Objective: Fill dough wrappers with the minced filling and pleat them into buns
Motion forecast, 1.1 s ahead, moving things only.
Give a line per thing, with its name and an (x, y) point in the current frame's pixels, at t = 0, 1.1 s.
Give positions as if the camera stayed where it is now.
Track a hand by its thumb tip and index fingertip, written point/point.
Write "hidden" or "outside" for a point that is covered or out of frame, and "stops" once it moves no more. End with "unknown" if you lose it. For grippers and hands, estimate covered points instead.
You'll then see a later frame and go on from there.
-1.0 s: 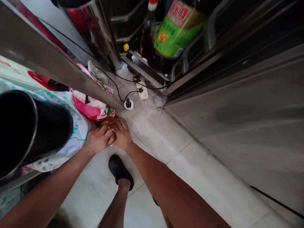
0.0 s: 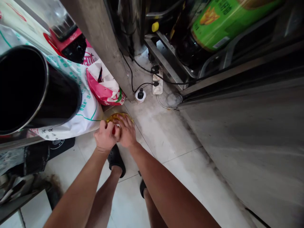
left hand: (115, 126)/(112, 128) (120, 132)/(112, 127)

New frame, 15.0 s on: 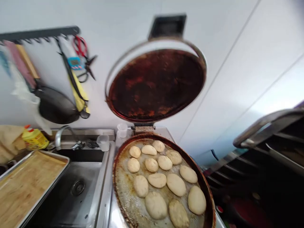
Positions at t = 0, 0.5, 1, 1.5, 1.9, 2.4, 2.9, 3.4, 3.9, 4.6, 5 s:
white pastry brush: hidden hidden hidden hidden hidden hidden hidden (184, 167) (211, 176) (211, 174) (223, 184)

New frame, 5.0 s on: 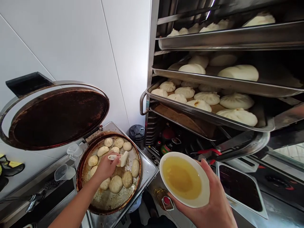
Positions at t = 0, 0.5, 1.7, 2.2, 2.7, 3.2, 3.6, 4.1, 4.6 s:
white bowl of oil: (184, 179) (183, 179) (155, 177) (144, 177) (142, 177) (146, 179) (142, 180) (131, 178) (138, 173)
white pastry brush: (119, 158) (116, 159) (97, 179) (80, 181) (85, 162) (96, 149) (88, 162) (104, 171) hidden
left hand: (120, 157)/(121, 159) (116, 157)/(118, 159) (96, 173)/(99, 175) (75, 179)/(78, 178) (79, 159)/(82, 161) (92, 145)/(93, 148) (81, 159)/(86, 156) (97, 164)/(101, 164) unknown
right hand: (174, 187)/(203, 161) (174, 187)/(202, 161) (150, 184)/(166, 155) (142, 185)/(154, 157) (139, 185)/(150, 157) (145, 187)/(156, 160) (140, 186)/(150, 160) (129, 187)/(138, 159) (136, 178)/(146, 153)

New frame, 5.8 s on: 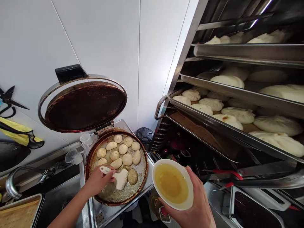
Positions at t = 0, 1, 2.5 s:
white bowl of oil: (172, 184) (176, 184) (145, 176)
white pastry brush: (115, 175) (117, 139) (111, 158)
left hand: (113, 169)/(114, 173) (119, 136)/(118, 138) (106, 150)/(107, 149)
right hand: (165, 191)/(189, 168) (170, 188)/(192, 167) (142, 184)/(156, 159)

